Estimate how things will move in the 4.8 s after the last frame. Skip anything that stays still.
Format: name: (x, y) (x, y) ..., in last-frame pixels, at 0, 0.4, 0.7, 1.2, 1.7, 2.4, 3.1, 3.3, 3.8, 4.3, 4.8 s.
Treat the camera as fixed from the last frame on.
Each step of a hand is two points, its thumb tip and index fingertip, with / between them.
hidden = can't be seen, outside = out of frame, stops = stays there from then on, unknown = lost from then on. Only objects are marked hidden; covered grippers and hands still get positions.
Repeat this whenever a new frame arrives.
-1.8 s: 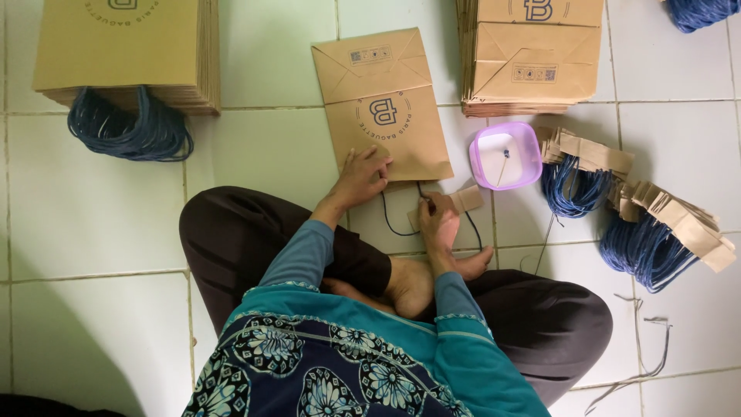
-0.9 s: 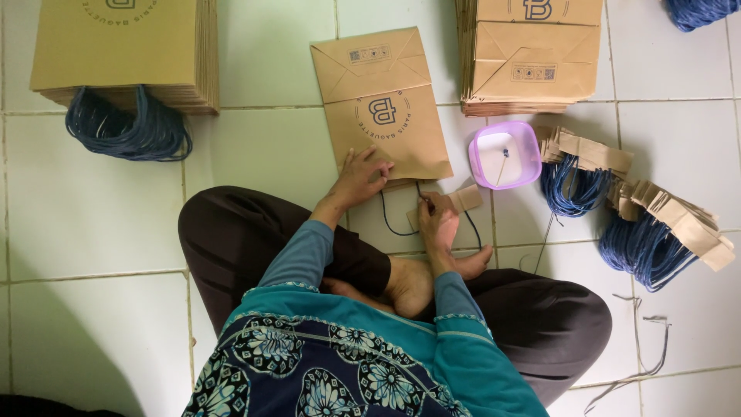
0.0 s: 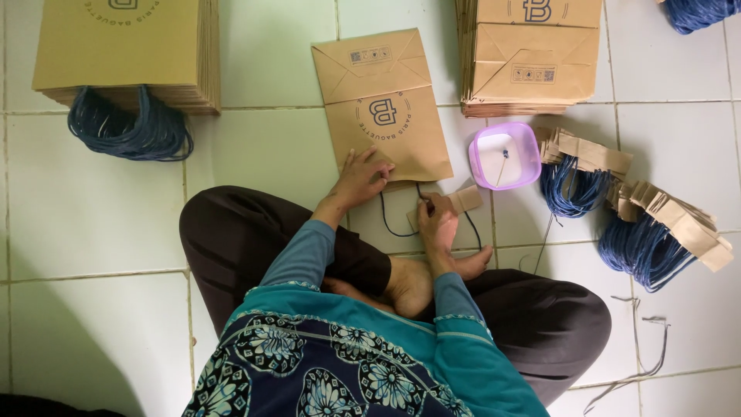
left hand: (386, 181)/(386, 180) (387, 181)/(386, 178) (386, 181)/(386, 179) (385, 181)/(386, 179) (386, 180)/(388, 178) (386, 180)/(388, 177) (386, 180)/(389, 178) (386, 181)/(389, 179) (384, 190)/(390, 183) (389, 179)/(392, 154) (389, 179)/(392, 152)
right hand: (421, 201)/(423, 195) (380, 214)/(384, 199) (384, 213)/(383, 200) (385, 213)/(383, 201) (385, 213)/(383, 201) (386, 213)/(383, 200) (387, 213)/(384, 201) (386, 214)/(384, 200) (391, 203)/(390, 200) (385, 189)/(393, 170) (386, 186)/(396, 165)

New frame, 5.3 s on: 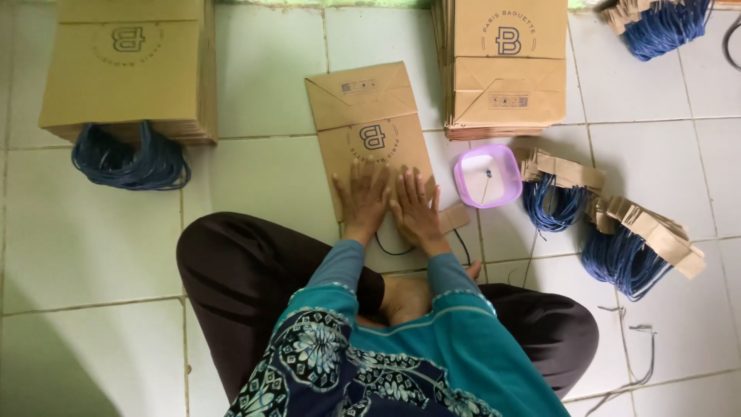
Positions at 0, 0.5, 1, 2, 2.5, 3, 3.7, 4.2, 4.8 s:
blue cord handle with paper strip: (450, 218) (450, 218) (450, 218) (450, 218) (450, 218) (442, 238) (473, 266) (421, 250) (421, 221)
left hand: (390, 189)/(389, 166) (389, 192)/(393, 168) (390, 196)/(394, 172) (390, 196)/(391, 173) (392, 201)/(397, 180) (396, 207)/(401, 182) (424, 267)/(422, 207) (407, 221)/(427, 214) (409, 216)/(422, 209)
right hand: (390, 200)/(399, 177) (384, 194)/(394, 173) (389, 192)/(397, 170) (387, 195)/(394, 176) (384, 216)/(391, 202) (461, 244)/(464, 241) (452, 259)/(459, 257) (418, 255)/(419, 255) (480, 194)/(488, 201)

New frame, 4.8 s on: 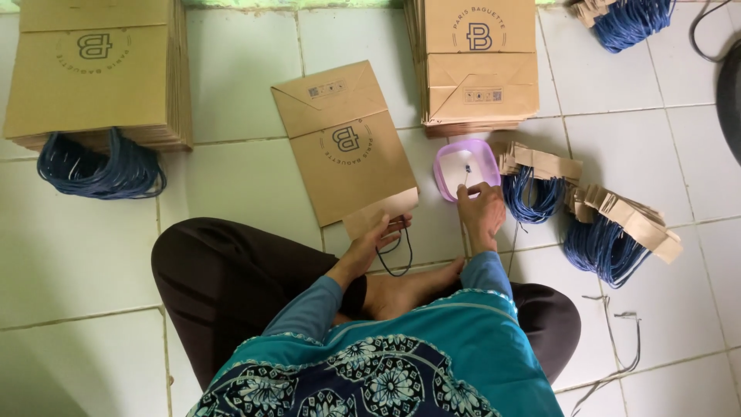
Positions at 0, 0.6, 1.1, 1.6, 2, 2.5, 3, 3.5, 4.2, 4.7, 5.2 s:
thin glue stick with blue tip: (465, 181) (462, 184) (454, 192) (455, 190) (456, 191) (457, 191) (404, 221) (392, 228) (391, 227) (407, 219) (437, 210)
left hand: (387, 214)/(402, 207) (387, 213)/(398, 203) (388, 213)/(400, 203) (388, 213)/(399, 204) (388, 212)/(398, 201) (390, 214)/(397, 201) (396, 221)/(403, 207) (404, 230)/(413, 218) (404, 226)/(412, 217) (402, 228)/(408, 213) (403, 228)/(412, 219)
right hand: (459, 189)/(468, 196) (474, 197)/(475, 197) (463, 200)/(465, 198) (465, 199)/(467, 196) (467, 201)/(469, 200) (468, 201)/(470, 200) (423, 239)/(425, 236) (406, 244)/(409, 243) (404, 242)/(406, 240) (420, 238)/(421, 236) (446, 229)/(448, 228)

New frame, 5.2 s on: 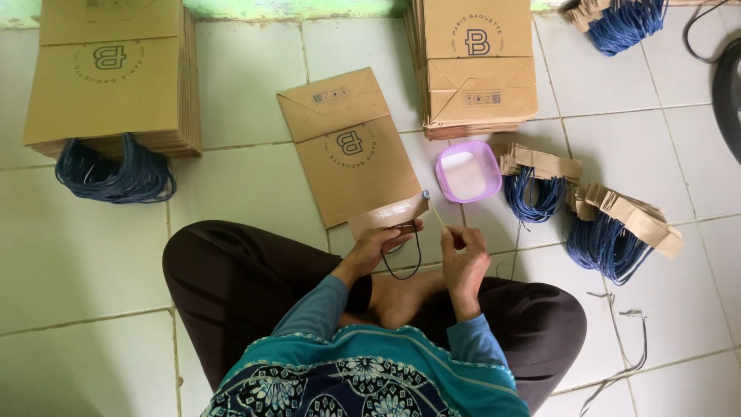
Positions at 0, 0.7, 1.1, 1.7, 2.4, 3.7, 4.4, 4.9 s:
thin glue stick with blue tip: (435, 212) (420, 223) (431, 219) (432, 218) (468, 190) (460, 215) (409, 227) (434, 218)
left hand: (403, 230)/(412, 221) (399, 231)/(409, 212) (397, 237)/(404, 209) (394, 236)/(402, 209) (388, 222)/(394, 203) (396, 239)/(408, 215) (397, 244)/(413, 214) (396, 242)/(413, 212)
right hand: (445, 231)/(447, 230) (428, 241)/(430, 237) (443, 236)/(444, 234) (444, 239)/(445, 234) (481, 197)/(480, 195) (466, 218)/(463, 216) (427, 240)/(426, 236) (452, 235)/(449, 229)

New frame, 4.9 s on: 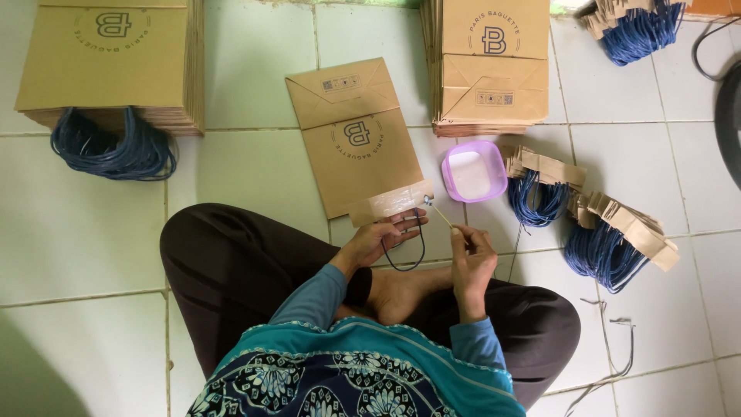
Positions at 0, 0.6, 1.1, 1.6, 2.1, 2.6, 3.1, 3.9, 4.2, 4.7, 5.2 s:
thin glue stick with blue tip: (440, 214) (444, 212) (448, 211) (444, 206) (445, 205) (417, 217) (396, 223) (396, 220) (400, 218) (403, 222) (401, 225)
left hand: (400, 236)/(419, 207) (396, 237)/(410, 208) (396, 236)/(410, 210) (397, 237)/(413, 211) (398, 237)/(415, 210) (400, 234)/(413, 203) (406, 231)/(415, 219) (413, 226)/(417, 219) (409, 227)/(415, 220) (413, 227)/(417, 211) (405, 237)/(415, 202)
right hand: (457, 232)/(454, 227) (460, 232)/(458, 226) (462, 231)/(461, 226) (459, 225)/(459, 221) (461, 225)/(459, 221) (434, 237)/(432, 232) (413, 241)/(410, 237) (412, 236)/(409, 230) (419, 238)/(419, 229) (423, 240)/(419, 235) (421, 239)/(418, 236)

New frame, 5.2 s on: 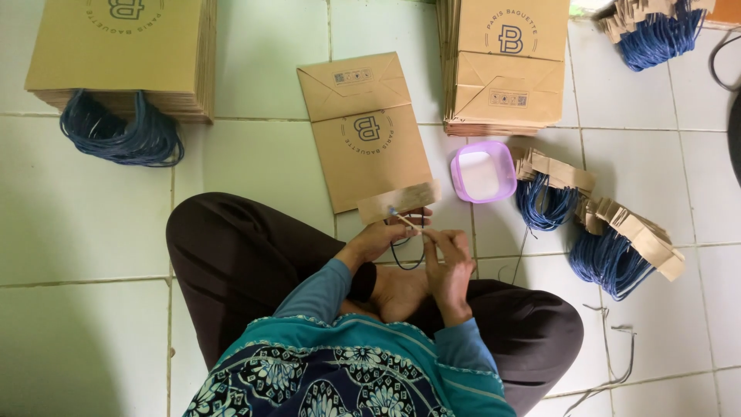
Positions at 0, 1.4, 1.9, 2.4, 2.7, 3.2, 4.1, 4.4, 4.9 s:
thin glue stick with blue tip: (408, 222) (426, 210) (492, 191) (485, 188) (475, 192) (402, 211) (398, 211) (381, 216) (389, 208)
left hand: (410, 234)/(421, 200) (415, 232)/(424, 211) (410, 222)/(411, 196) (409, 221)/(414, 197) (410, 223)/(413, 197) (411, 218)/(410, 208) (410, 221)/(409, 214) stops
right hand: (427, 238)/(424, 234) (437, 235)/(435, 227) (502, 209)/(501, 202) (497, 196)/(497, 194) (488, 199)/(489, 197) (426, 221)/(426, 222) (419, 220)/(418, 216) (400, 222)/(400, 218) (408, 216)/(407, 214)

